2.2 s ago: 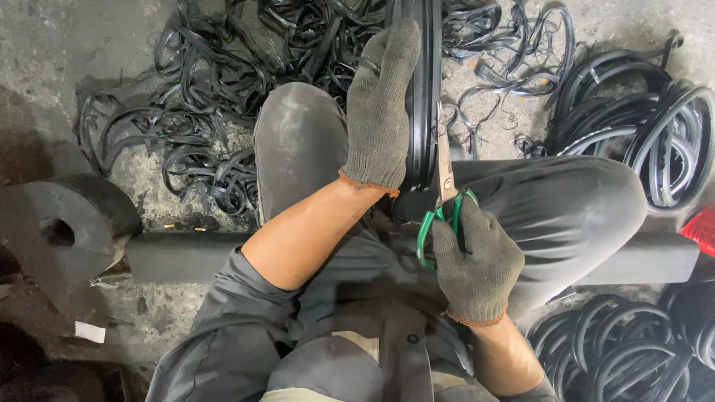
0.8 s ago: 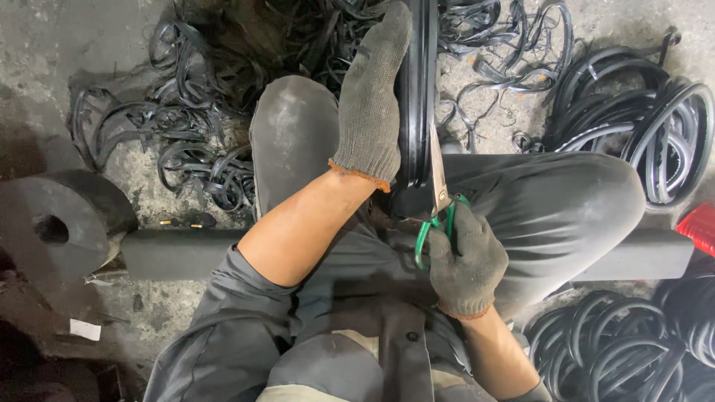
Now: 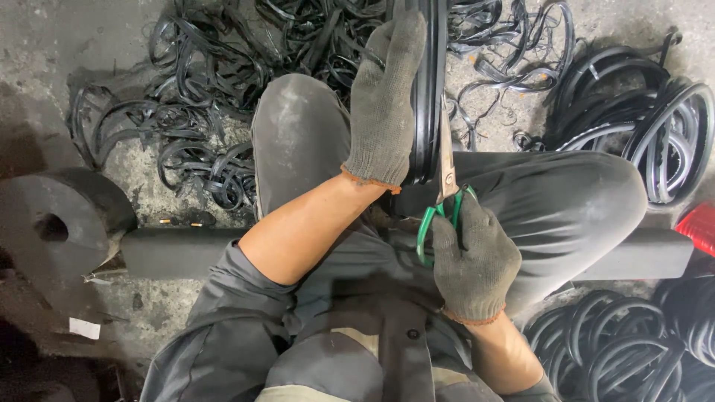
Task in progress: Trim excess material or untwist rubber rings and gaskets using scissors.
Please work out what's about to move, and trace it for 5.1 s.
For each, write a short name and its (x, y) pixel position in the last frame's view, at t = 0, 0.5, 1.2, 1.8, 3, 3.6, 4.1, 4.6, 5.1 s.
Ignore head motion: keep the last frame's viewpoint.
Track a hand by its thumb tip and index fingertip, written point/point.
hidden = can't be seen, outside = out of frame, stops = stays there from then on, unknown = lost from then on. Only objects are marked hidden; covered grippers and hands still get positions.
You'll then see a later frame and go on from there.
green-handled scissors: (448, 182) (489, 172) (442, 197) (447, 190) (462, 156) (495, 166) (449, 201) (446, 189) (459, 178)
black rubber gasket ring: (426, 80) (442, 74) (416, 84) (422, 80) (433, 68) (438, 76) (425, 83) (423, 80) (436, 75)
left hand: (411, 23)/(427, 28) (435, 44)/(444, 40) (398, 11)/(412, 7) (409, 23)/(421, 25) (433, 49)/(434, 29) (425, 42)/(437, 30) (409, 30)/(422, 16) (408, 21)/(417, 12) (430, 37)/(433, 28)
right hand: (439, 216)/(461, 190) (482, 198)/(494, 177) (435, 224)/(456, 199) (436, 221)/(461, 196) (455, 194)/(472, 171) (497, 187)/(501, 174) (443, 228)/(460, 204) (437, 219)/(460, 195) (448, 213)/(472, 189)

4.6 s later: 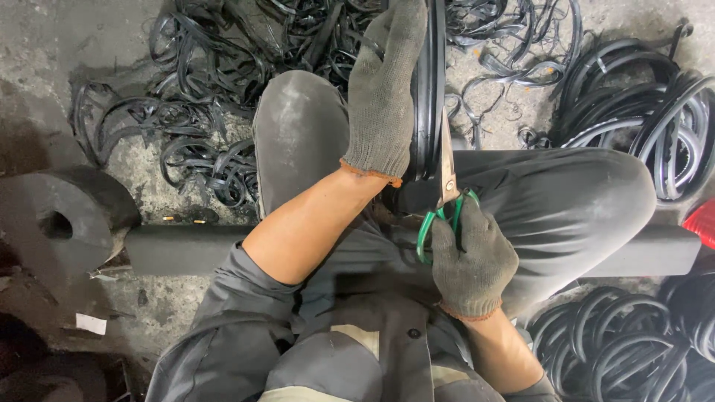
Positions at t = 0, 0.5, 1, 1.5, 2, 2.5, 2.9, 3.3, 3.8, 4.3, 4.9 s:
green-handled scissors: (449, 189) (462, 177) (470, 164) (496, 134) (474, 191) (451, 196) (455, 186) (463, 178) (505, 157) (450, 199) (452, 189)
black rubber gasket ring: (426, 78) (438, 73) (443, 67) (459, 61) (448, 74) (433, 83) (436, 78) (445, 71) (457, 66) (426, 78) (432, 78)
left hand: (410, 19)/(419, 9) (433, 34)/(436, 24) (445, 47)/(444, 26) (461, 72)/(458, 48) (438, 37)/(450, 29) (424, 18)/(434, 24) (430, 24)/(435, 34) (445, 33)/(447, 21) (450, 53)/(461, 42) (405, 18)/(420, 8) (421, 21)/(431, 13)
right hand: (440, 218)/(463, 195) (452, 213)/(476, 188) (463, 201)/(477, 183) (483, 171)/(497, 155) (470, 216)/(480, 190) (444, 226)/(465, 200) (447, 219)/(470, 193) (455, 213)/(476, 189) (499, 183)/(510, 166) (443, 226)/(462, 203) (444, 219)/(467, 192)

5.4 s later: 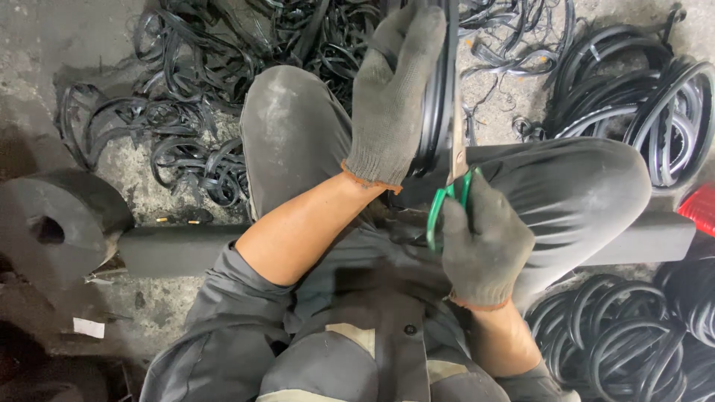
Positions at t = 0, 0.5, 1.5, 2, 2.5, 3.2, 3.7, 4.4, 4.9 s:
green-handled scissors: (458, 162) (451, 198) (454, 177) (497, 149) (448, 194) (451, 182) (457, 164) (471, 158) (446, 187)
left hand: (426, 26)/(432, 6) (391, 18)/(409, 2) (416, 24)/(433, 23) (435, 29)/(445, 25) (418, 6)/(429, 14) (421, 12)/(428, 20) (428, 17)/(432, 21) (424, 32)/(426, 14) (416, 5)/(428, 27)
right hand: (451, 199)/(470, 173) (449, 222)/(460, 200) (445, 210)/(467, 184) (483, 177)/(492, 160) (450, 218)/(461, 194) (443, 214)/(467, 187) (451, 200)/(470, 176) (474, 183)/(481, 163) (443, 218)/(457, 196)

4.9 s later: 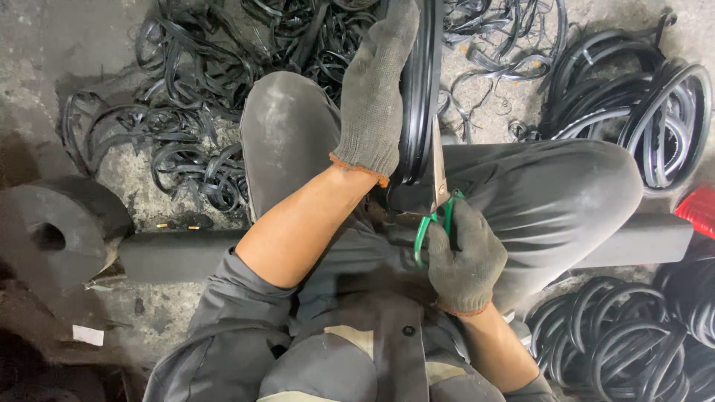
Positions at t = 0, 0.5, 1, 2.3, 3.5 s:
green-handled scissors: (440, 191) (452, 170) (459, 172) (457, 157) (441, 190)
left hand: (406, 18)/(418, 38) (415, 34)/(425, 38) (411, 23)/(422, 23) (425, 39)/(433, 37) (399, 9)/(417, 17)
right hand: (438, 222)/(451, 200) (441, 207)/(463, 182) (458, 195)/(465, 176) (446, 191)/(469, 166) (437, 218)/(454, 194)

